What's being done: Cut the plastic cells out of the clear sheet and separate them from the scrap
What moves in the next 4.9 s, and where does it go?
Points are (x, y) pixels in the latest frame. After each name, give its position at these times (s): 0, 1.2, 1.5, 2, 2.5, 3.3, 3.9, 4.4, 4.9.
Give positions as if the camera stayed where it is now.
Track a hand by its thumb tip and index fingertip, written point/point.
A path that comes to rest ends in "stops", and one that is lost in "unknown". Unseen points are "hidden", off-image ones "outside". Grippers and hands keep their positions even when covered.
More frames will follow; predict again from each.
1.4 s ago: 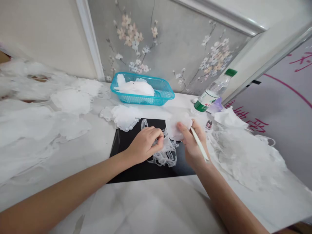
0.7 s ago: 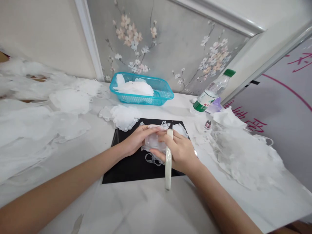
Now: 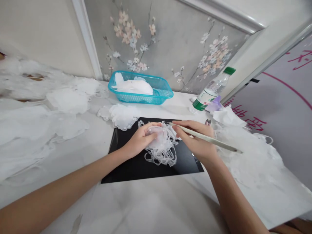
pale green craft knife: (206, 138) (199, 139) (202, 143) (181, 138) (168, 157) (177, 159) (190, 153) (174, 154) (163, 146)
tangled plastic scrap lattice: (161, 143) (160, 145) (161, 145) (160, 145) (152, 136) (156, 136) (162, 133) (157, 135) (156, 129)
left hand: (163, 133)/(163, 126) (157, 137)/(162, 127) (156, 136)/(161, 127) (157, 141)/(163, 132) (148, 123)/(148, 117) (147, 113)/(145, 105) (152, 128)/(144, 134) (152, 127)/(155, 129) (162, 132)/(160, 133)
right hand: (175, 126)/(172, 124) (171, 132)/(171, 135) (185, 118)/(181, 119) (177, 125)/(182, 129) (152, 148)/(156, 140) (161, 135)/(156, 136) (173, 122)/(179, 139) (162, 135)/(164, 123) (159, 136)/(156, 121)

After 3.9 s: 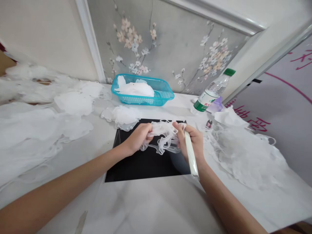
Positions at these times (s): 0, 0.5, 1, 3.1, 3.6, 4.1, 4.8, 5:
pale green craft knife: (191, 153) (175, 154) (164, 146) (263, 144) (243, 147) (281, 147) (177, 139) (170, 136)
tangled plastic scrap lattice: (163, 134) (159, 135) (158, 129) (249, 144) hidden hidden hidden hidden
small stack of cut plastic cells: (178, 128) (178, 128) (178, 128) (178, 128) (178, 128) (178, 128) (173, 128) (170, 127)
heap of stringy plastic offcuts: (248, 155) (248, 155) (248, 155) (233, 140) (230, 138) (245, 151) (256, 157) (256, 157)
left hand: (153, 129)/(146, 135) (153, 128)/(156, 130) (164, 133)/(162, 134) (162, 131)/(160, 138) (162, 130)/(160, 137) (161, 133)/(159, 140) stops
right hand: (174, 123)/(180, 139) (163, 136)/(165, 124) (160, 136)/(158, 122) (254, 146)/(256, 141) (242, 149)/(244, 138) (277, 148)/(273, 132) (178, 130)/(178, 123) (171, 127)/(171, 121)

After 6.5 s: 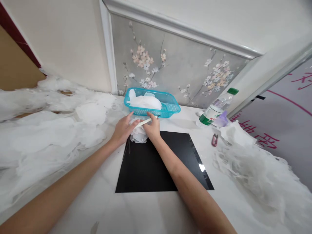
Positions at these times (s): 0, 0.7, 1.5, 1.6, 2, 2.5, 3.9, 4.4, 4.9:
pale green craft knife: (144, 122) (214, 150) (207, 159) (208, 157) (199, 149) (219, 155) (208, 158) stops
large lacy plastic sheet: (46, 143) (46, 143) (46, 143) (46, 143) (46, 143) (46, 143) outside outside (9, 184)
left hand: (137, 119)/(134, 112) (145, 134)/(145, 121) (142, 134)/(143, 121) (144, 135)/(143, 120) (135, 124)/(133, 114) (48, 136)/(38, 134) (86, 135)/(80, 132) unknown
right hand: (141, 120)/(145, 113) (203, 134)/(186, 138) (179, 149)/(186, 153) (180, 149)/(187, 153) (188, 143)/(193, 148) (193, 145)/(197, 154) (189, 150)/(194, 156) stops

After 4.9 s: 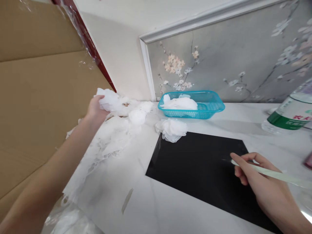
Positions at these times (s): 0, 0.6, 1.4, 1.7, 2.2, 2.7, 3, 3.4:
stack of translucent plastic cells: (110, 101) (179, 130) stops
large lacy plastic sheet: (102, 143) (102, 143) (105, 139) (101, 139) (94, 140) (99, 143) (97, 140) (101, 142)
left hand: (107, 96)/(109, 92) (182, 140)/(180, 121) (101, 114)/(100, 112) unknown

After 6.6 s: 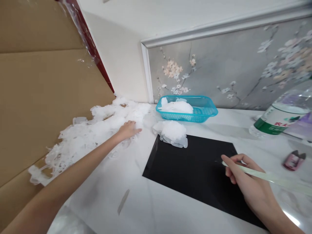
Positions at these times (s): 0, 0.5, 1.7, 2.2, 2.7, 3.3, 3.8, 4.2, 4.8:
pale green craft knife: (261, 175) (259, 174) (255, 172) (258, 173) (253, 172) (257, 173) (264, 174) (268, 176) (269, 176)
rounded stack of translucent plastic cells: (137, 117) (137, 117) (137, 117) (137, 117) (137, 117) (141, 113) (149, 107) (159, 100) (176, 127)
large lacy plastic sheet: (90, 140) (91, 139) (86, 144) (86, 138) (100, 138) stops
left hand: (143, 128)/(139, 124) (139, 115)/(140, 114) (94, 111)/(86, 115) (140, 124)/(140, 124) (107, 103)/(107, 102) (139, 119)/(139, 115) unknown

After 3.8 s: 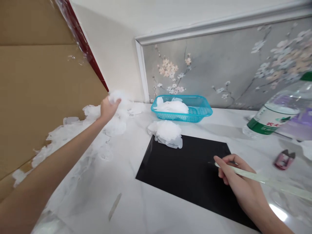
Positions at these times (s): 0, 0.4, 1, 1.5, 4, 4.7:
pale green craft knife: (256, 177) (260, 179) (261, 178) (261, 179) (245, 176) (245, 176)
rounded stack of translucent plastic cells: (143, 108) (153, 101) (170, 128) (175, 124) (171, 127) (171, 127)

